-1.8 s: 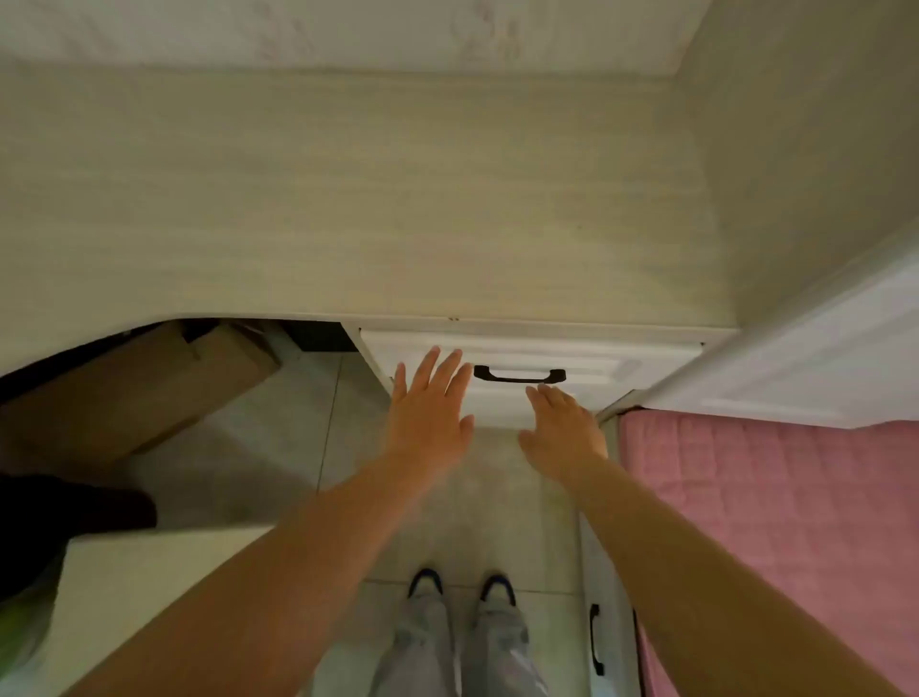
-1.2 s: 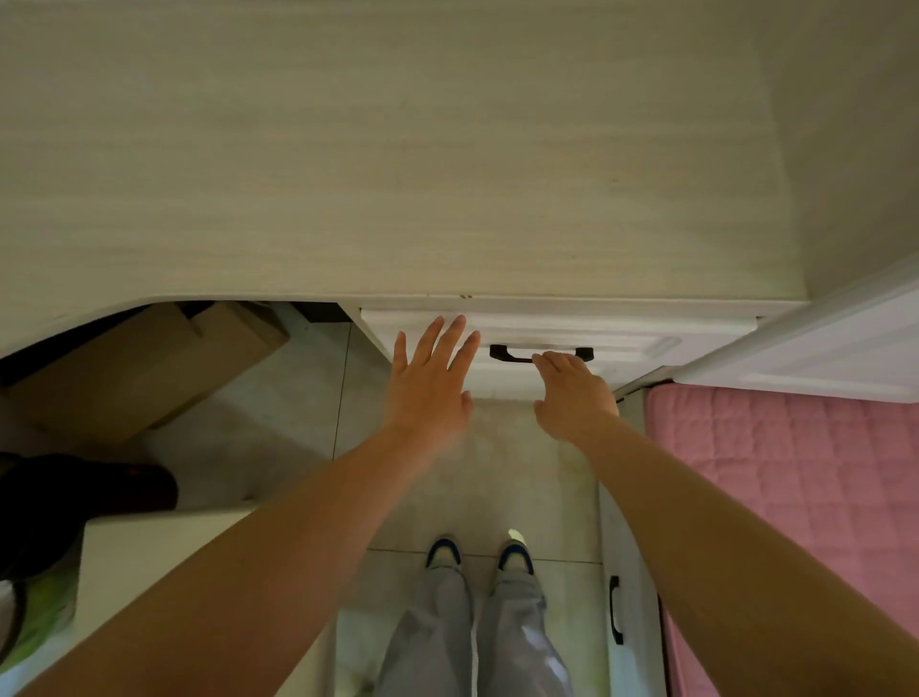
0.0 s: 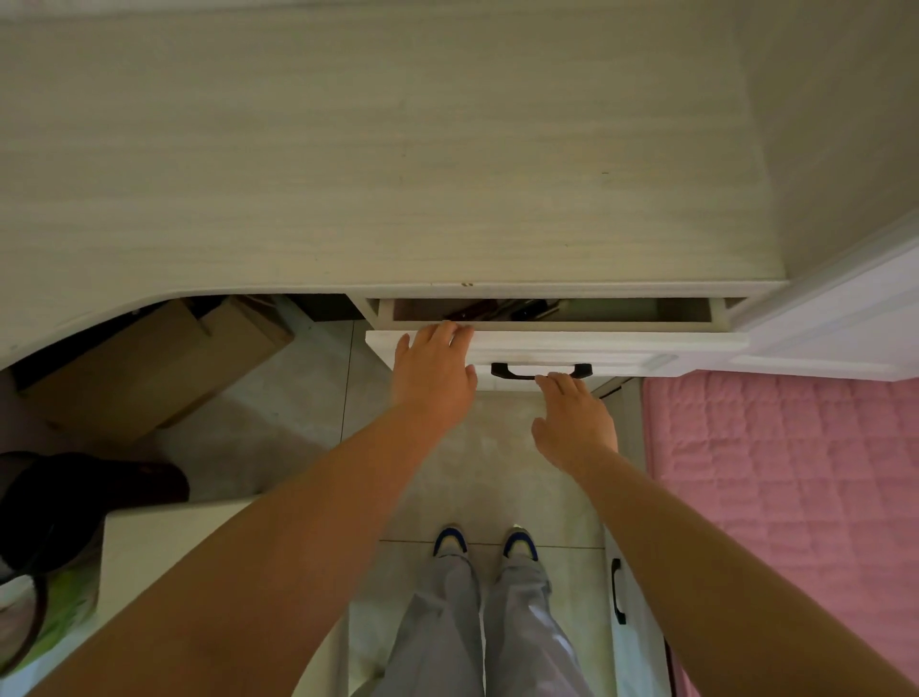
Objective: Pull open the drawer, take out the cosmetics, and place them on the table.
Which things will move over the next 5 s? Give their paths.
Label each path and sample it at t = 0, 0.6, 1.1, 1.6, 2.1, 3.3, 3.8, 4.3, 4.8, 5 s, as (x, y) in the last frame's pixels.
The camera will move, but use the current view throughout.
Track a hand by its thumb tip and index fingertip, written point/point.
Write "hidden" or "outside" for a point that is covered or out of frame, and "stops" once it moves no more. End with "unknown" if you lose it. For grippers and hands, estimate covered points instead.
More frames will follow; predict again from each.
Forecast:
white drawer with black handle: (553, 336) (555, 360) (553, 395) (558, 425) (559, 449) (557, 441) stops
round keychain mirror: hidden (525, 418) (525, 418) (525, 418) (525, 418) (525, 418) (508, 402) (502, 403) (536, 413) (536, 417)
red Colorkey tube with silver tip: hidden hidden hidden (485, 371) (485, 371) (485, 371) (485, 371) (485, 371) (504, 396) (508, 399)
small clear square eyeshadow: hidden (480, 435) (480, 435) (480, 435) (480, 435) hidden (490, 402) (488, 391) (486, 380) (477, 368)
left hand: (471, 356)/(467, 315) (466, 393)/(470, 363) (465, 453)/(468, 428) (468, 501)/(471, 475) (463, 536)/(472, 517) (479, 441)/(486, 418) (480, 423)/(475, 394) (492, 415)/(483, 384) (479, 383)/(474, 371) (508, 415)/(484, 394)
right hand: (542, 411)/(540, 367) (542, 387)/(543, 365) (537, 463)/(544, 436) (545, 518)/(546, 477) (557, 556)/(545, 525) (538, 469)/(530, 436) (504, 437)/(497, 388) (497, 429)/(499, 393) (521, 431)/(533, 397) (521, 432)/(533, 397)

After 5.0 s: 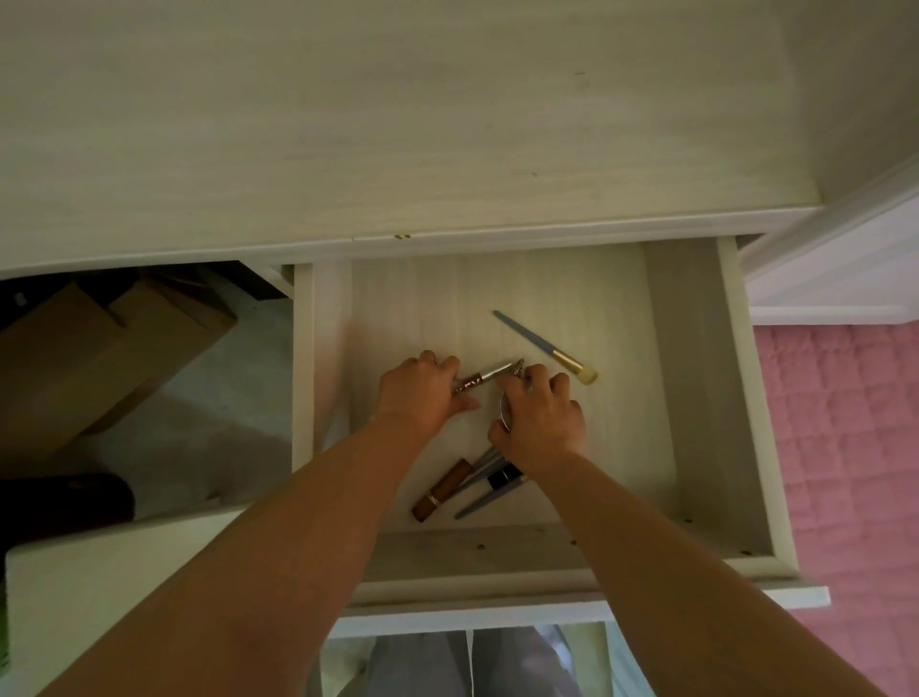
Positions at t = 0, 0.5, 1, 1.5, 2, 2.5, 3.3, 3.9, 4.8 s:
round keychain mirror: (508, 405) (513, 403) (412, 173) (229, 5) outside outside outside stops
red Colorkey tube with silver tip: (475, 379) (478, 381) (369, 212) (262, 66) (266, 42) (241, 28) (250, 48) stops
small clear square eyeshadow: (425, 351) (372, 301) (264, 198) (181, 37) (205, 3) (202, 16) (196, 35) stops
brown lipstick tube: (441, 490) (441, 490) (441, 490) (441, 490) (441, 490) (441, 490) (441, 490) (461, 471) hidden
black lipstick tube: (503, 476) (503, 476) (503, 476) (503, 476) (503, 476) (503, 476) (503, 476) (503, 476) (544, 465)
pair of thin gray makeup brushes: (482, 464) (482, 464) (482, 464) (482, 464) (482, 464) (482, 464) (482, 464) (482, 464) (538, 429)
gray and gold makeup brush: (490, 497) (490, 497) (490, 497) (490, 497) (490, 497) (490, 497) (490, 497) (490, 497) (539, 479)
left hand: (477, 399)/(446, 375) (477, 398)/(467, 397) (362, 199)/(348, 194) (251, 74)/(240, 81) (251, 9)/(239, 26) (208, 6)/outside (414, 384)/(436, 351) (453, 487)/(446, 452) (507, 447)/(497, 432)
right hand: (493, 419)/(504, 376) (489, 414)/(501, 363) (407, 279)/(436, 138) (281, 111)/(303, 43) (269, 24)/outside (251, 3)/outside (504, 382)/(489, 351) (538, 464)/(522, 426) (575, 471)/(552, 451)

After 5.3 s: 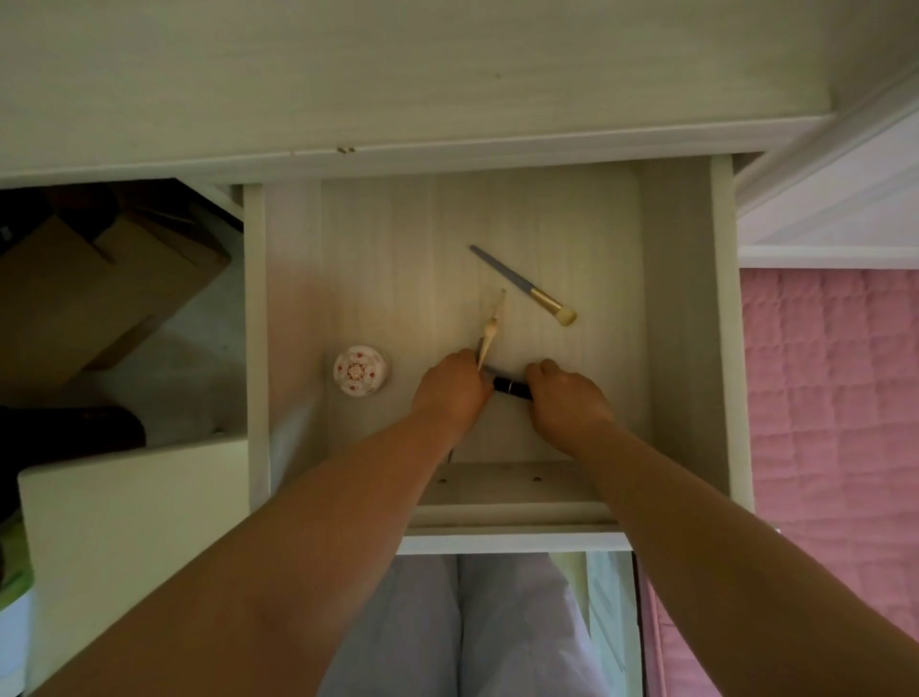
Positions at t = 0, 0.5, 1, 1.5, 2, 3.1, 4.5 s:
black lipstick tube: (514, 388) (516, 271) (474, 320) outside outside outside outside
pair of thin gray makeup brushes: (487, 342) (426, 301) (389, 312) outside outside outside outside
gray and gold makeup brush: (523, 285) (501, 265) (470, 310) (372, 8) outside outside outside
left hand: (482, 369)/(470, 373) (432, 324)/(431, 339) (405, 336)/(398, 369) (153, 3)/(175, 19) outside outside (360, 400)/(393, 360)
right hand: (539, 390)/(531, 378) (526, 290)/(538, 270) (473, 336)/(488, 337) outside/(374, 11) outside outside (481, 456)/(502, 482)

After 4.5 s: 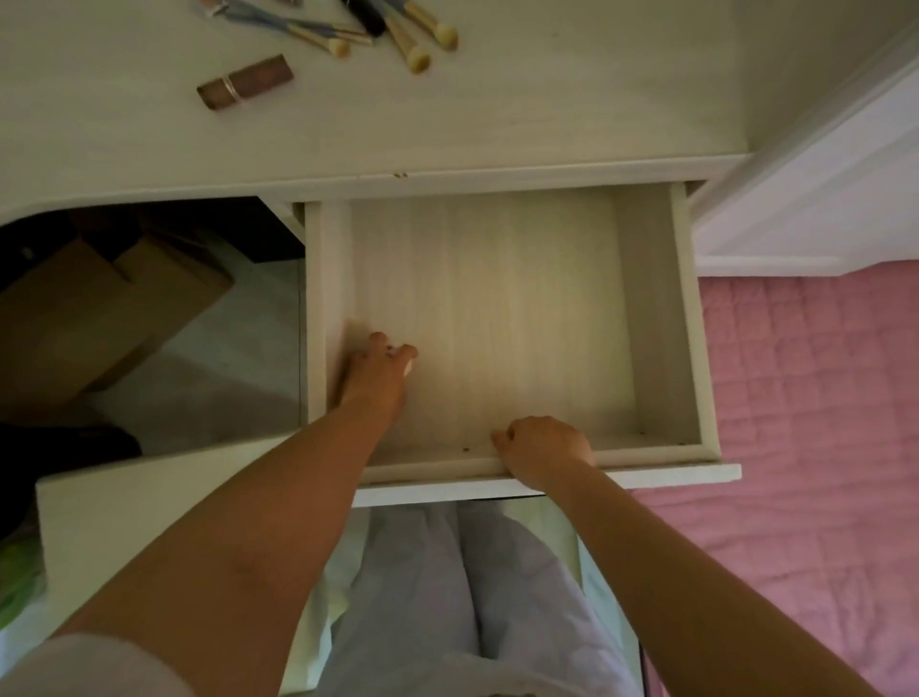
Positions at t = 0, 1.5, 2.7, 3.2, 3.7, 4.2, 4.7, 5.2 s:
white drawer with black handle: (503, 342) (503, 342) (503, 342) (503, 339) (507, 339) (506, 322) (502, 287) (499, 259)
round white and pink compact: (398, 361) (247, 113) (245, 75) stops
left hand: (388, 389)/(415, 354) (272, 141)/(237, 71) (415, 398)/(422, 391) (468, 521)/(461, 502) (474, 479)/(474, 450) (469, 437)/(467, 412) (459, 349)/(456, 329) (460, 271)/(456, 248)
right hand: (500, 425)/(516, 450) (375, 182)/(400, 112) (509, 397)/(497, 393) (566, 488)/(554, 452) (560, 471)/(553, 448) (574, 430)/(553, 412) (569, 338)/(549, 315) (550, 265)/(538, 247)

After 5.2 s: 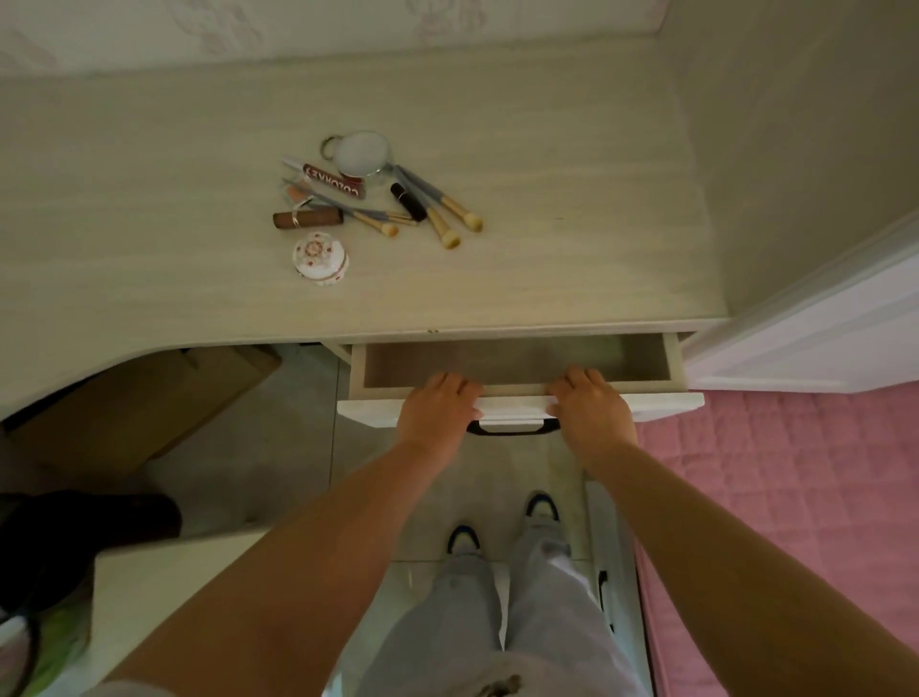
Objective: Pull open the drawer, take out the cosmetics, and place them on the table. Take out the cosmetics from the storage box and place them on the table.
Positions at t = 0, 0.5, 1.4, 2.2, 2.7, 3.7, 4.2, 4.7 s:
white drawer with black handle: (517, 381) (517, 375) (516, 359) (531, 368) stops
left hand: (481, 404)/(478, 381) (480, 379)/(482, 301) (479, 347)/(483, 294) (472, 351)/(457, 297) (410, 432)/(385, 372) outside outside outside
right hand: (559, 401)/(549, 382) (546, 393)/(545, 312) (546, 366)/(544, 293) (507, 322)/(506, 272) (460, 424)/(463, 369) outside outside unknown

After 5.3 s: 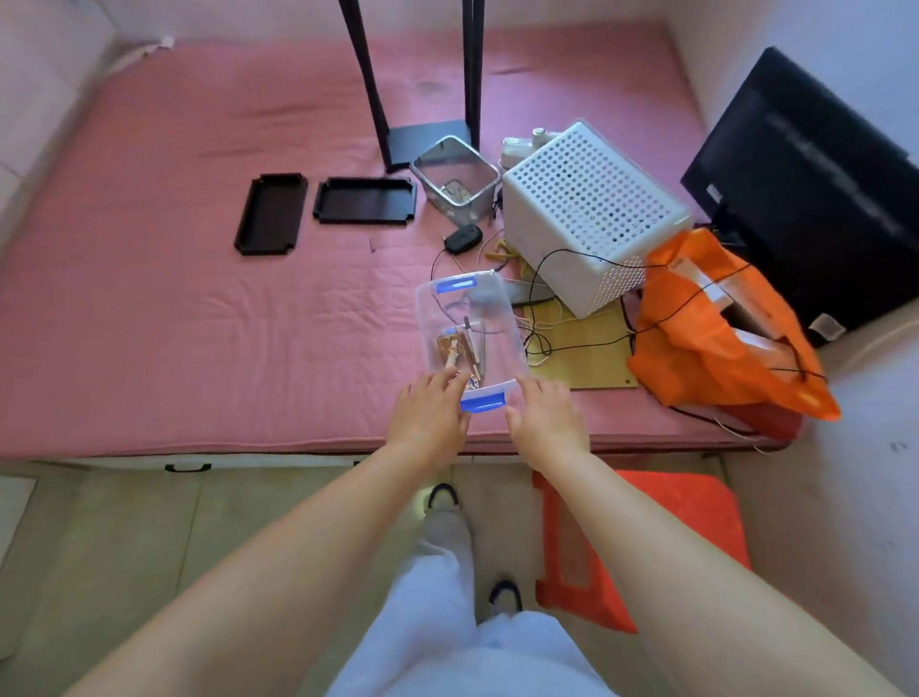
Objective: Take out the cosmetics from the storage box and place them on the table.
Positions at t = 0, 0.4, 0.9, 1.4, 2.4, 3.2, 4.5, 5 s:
amber bottle and rabbit-topped cosmetic: (454, 349) (454, 349) (454, 349) (451, 346) (449, 338) (461, 347) outside outside
bunch of slim makeup pencils: (475, 349) (475, 349) (475, 349) (474, 340) (485, 349) (489, 339) outside outside
left hand: (466, 402)/(467, 361) (450, 352)/(450, 336) (454, 357)/(452, 348) (452, 357)/(449, 359) (457, 342)/(446, 340) (475, 340)/(464, 352) outside outside
right hand: (508, 401)/(518, 373) (492, 362)/(500, 346) (480, 362)/(480, 362) (468, 351)/(488, 348) (470, 349)/(478, 358) (474, 335)/(479, 339) outside outside

